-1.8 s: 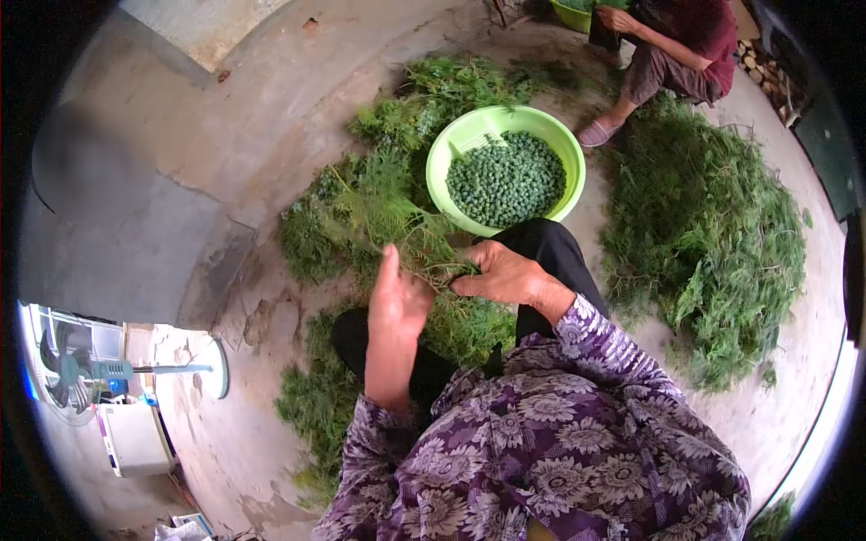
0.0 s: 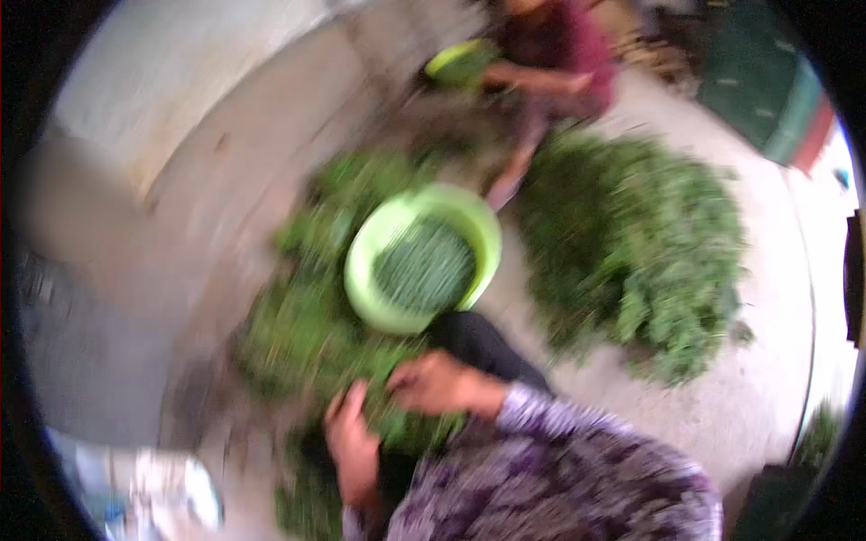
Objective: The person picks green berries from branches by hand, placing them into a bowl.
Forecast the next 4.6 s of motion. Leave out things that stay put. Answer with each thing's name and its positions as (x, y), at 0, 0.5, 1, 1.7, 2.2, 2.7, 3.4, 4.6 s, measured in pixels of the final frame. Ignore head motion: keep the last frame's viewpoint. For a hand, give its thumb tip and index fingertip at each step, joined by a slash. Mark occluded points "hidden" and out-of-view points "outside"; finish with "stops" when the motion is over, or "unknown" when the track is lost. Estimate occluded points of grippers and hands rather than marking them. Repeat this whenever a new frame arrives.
leafy cypress branch: (372, 379) hidden hidden (317, 385) (291, 371) (284, 366) (301, 368) (285, 358)

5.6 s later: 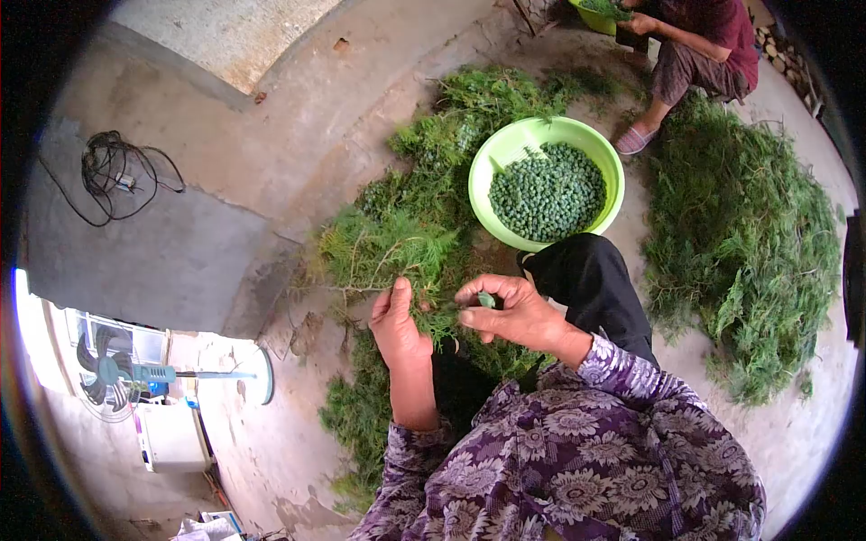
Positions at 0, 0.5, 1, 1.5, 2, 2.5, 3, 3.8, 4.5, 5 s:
leafy cypress branch: (386, 260) (406, 246) (407, 256) (400, 251) (418, 259) (386, 274) (382, 288) hidden hidden hidden
left hand: (401, 279)/(402, 279) (424, 278)/(422, 274) (406, 276)/(412, 272) (426, 277)/(432, 289) (411, 276)/(418, 273) (371, 318)/(390, 329) (375, 344)/(392, 343) (272, 343)/(291, 327) (352, 253)/(364, 246) (331, 269)/(341, 256)
right hand: (466, 316)/(458, 307) (462, 321)/(465, 315) (476, 321)/(470, 317) (462, 322)/(462, 305) (468, 345)/(467, 334) (558, 154)/(565, 133) (552, 202)/(550, 212) (509, 219)/(510, 225) (489, 286)/(498, 289) (481, 309)/(485, 305)

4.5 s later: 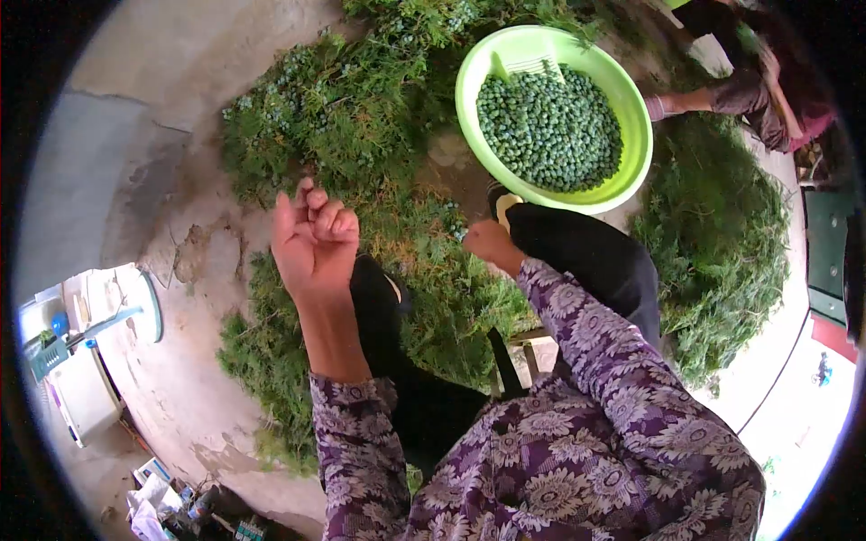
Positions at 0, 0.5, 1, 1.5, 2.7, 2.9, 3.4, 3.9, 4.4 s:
cypress sprig with berries and brown tips: (430, 223) (430, 223) (409, 200) (338, 158) (351, 157) (348, 155) (344, 160) (331, 171) (328, 172)
left hand: (278, 196)/(305, 182) (233, 225)/(253, 201) (216, 239)/(230, 221) (297, 187)/(290, 177) (311, 154)/(322, 147) (317, 158)/(321, 155) (314, 162)/(313, 176) (286, 175)/(295, 179) (283, 175)/(296, 176)
right hand: (467, 234)/(476, 239) (435, 249)/(438, 242) (417, 217)/(423, 214) (339, 242)/(321, 206) (385, 146)/(377, 125) (378, 149)/(365, 132) (373, 158)/(364, 143) (394, 108)/(386, 108) (359, 144)/(358, 143)

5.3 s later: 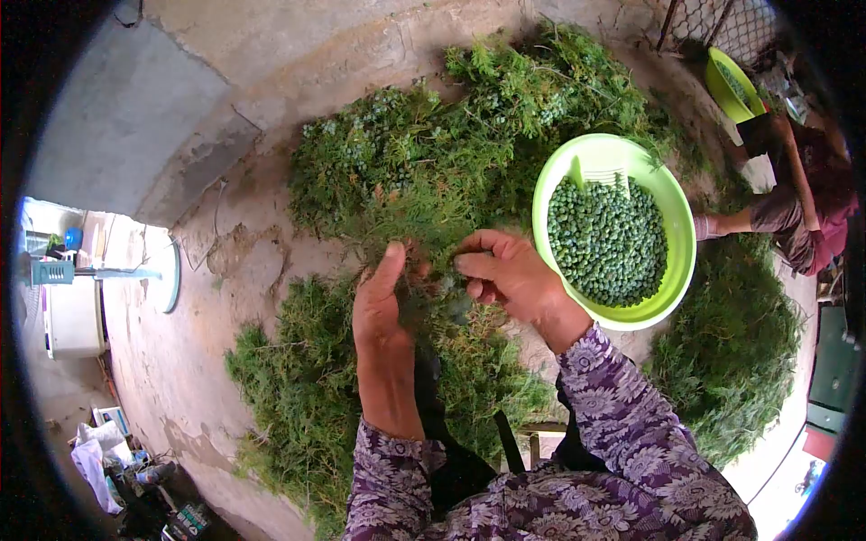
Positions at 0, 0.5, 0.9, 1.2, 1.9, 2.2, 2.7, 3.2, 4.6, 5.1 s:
cypress sprig with berries and brown tips: (413, 237) (435, 220) (421, 226) (407, 220) (398, 225) (398, 226) (410, 221) (406, 220) (369, 222) (394, 237)
left hand: (399, 248)/(407, 244) (459, 261)/(453, 243) (424, 253)/(422, 251) (418, 253)/(414, 252) (395, 252)/(399, 254) (396, 249)/(398, 250) (424, 256)/(412, 238) (420, 253)/(413, 252) (395, 244)/(398, 247) (401, 244)/(401, 249)
right hand: (459, 263)/(455, 260) (491, 228)/(485, 229) (493, 245)/(472, 238) (478, 251)/(464, 239) (485, 239)/(470, 226) (444, 278)/(439, 258) (452, 266)/(451, 251) (456, 275)/(456, 264) (465, 259)/(466, 252) (447, 281)/(444, 268)

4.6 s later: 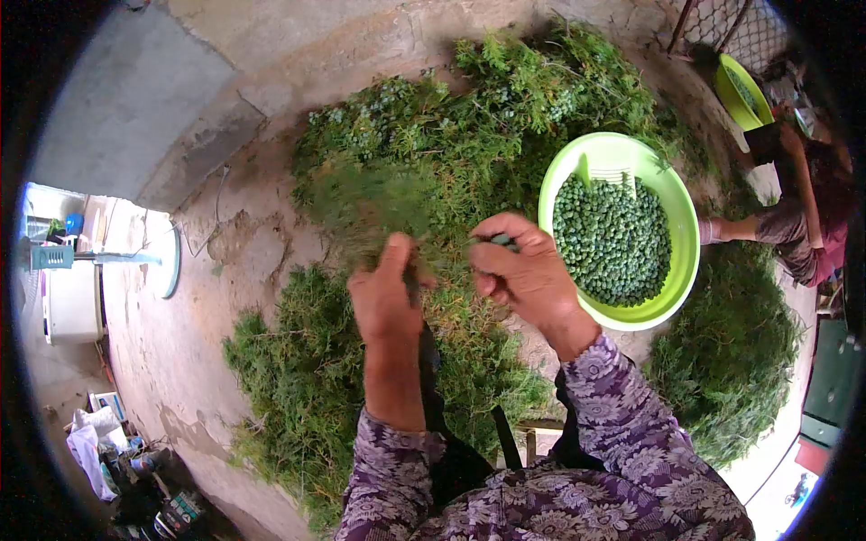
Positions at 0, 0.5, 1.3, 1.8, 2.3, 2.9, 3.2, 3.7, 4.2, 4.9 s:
cypress sprig with berries and brown tips: (376, 210) (402, 227) hidden hidden hidden hidden hidden hidden hidden hidden
small green cypress sprig: hidden hidden hidden hidden (394, 206) (409, 198) (437, 195) hidden hidden hidden
forked cypress branch: hidden hidden hidden hidden hidden hidden hidden hidden (422, 191) (449, 220)
left hand: (402, 234)/(404, 237) (408, 233)/(407, 238) (243, 286)/(262, 271) (379, 246)/(404, 238) (412, 287)/(436, 281) (388, 279)/(408, 272) (321, 267)/(335, 259) (465, 304)/(472, 288) (386, 284)/(402, 273) (400, 290)/(418, 280)
right hand: (474, 252)/(474, 244) (455, 273)/(451, 259) (638, 195)/(650, 177) (525, 223)/(537, 208) (398, 239)/(399, 224) (425, 224)/(429, 210) (471, 218)/(456, 222) (368, 313)/(367, 303) (425, 223)/(421, 189) (471, 261)/(464, 249)

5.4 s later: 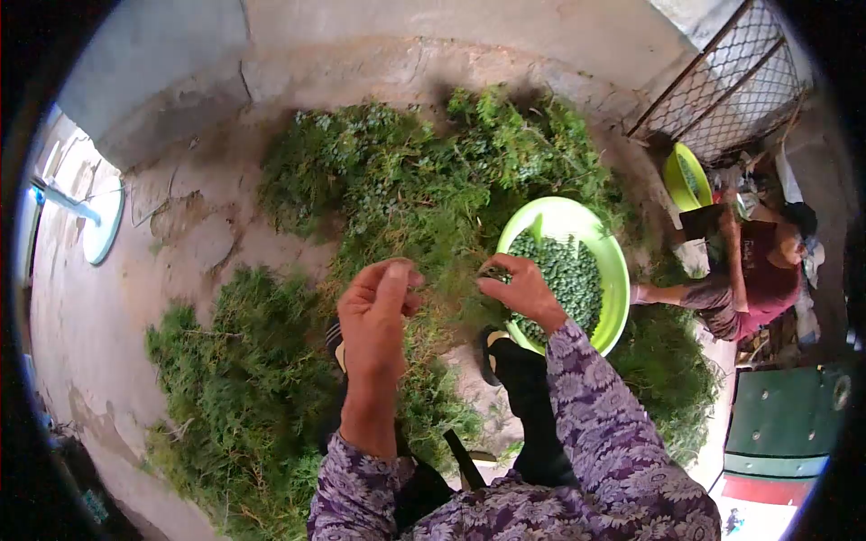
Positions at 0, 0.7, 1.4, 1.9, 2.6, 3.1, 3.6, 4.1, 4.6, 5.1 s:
forked cypress branch: (453, 264) (531, 313) (489, 273) (404, 266) (454, 247) (474, 246) (497, 231) hidden hidden hidden
small berry cluster: hidden hidden hidden hidden hidden (515, 265) (519, 269) (517, 279) (517, 278) (511, 285)
left hand: (399, 267)/(411, 266) (505, 288)/(499, 287) (400, 235)/(411, 248) (274, 240)/(293, 237) (352, 224)/(373, 232) (385, 223)/(404, 238) (443, 265)/(426, 240) (504, 293)/(504, 283) (508, 290)/(502, 304) (508, 290)/(503, 305)
right hand: (484, 282)/(486, 271) (582, 290)/(542, 293) (576, 275)/(534, 250) (588, 267)/(566, 255) (512, 281)/(508, 244) (515, 281)/(506, 245) (522, 278)/(509, 264) (534, 269)/(518, 263) (531, 263)/(516, 262) (514, 284)/(505, 272)

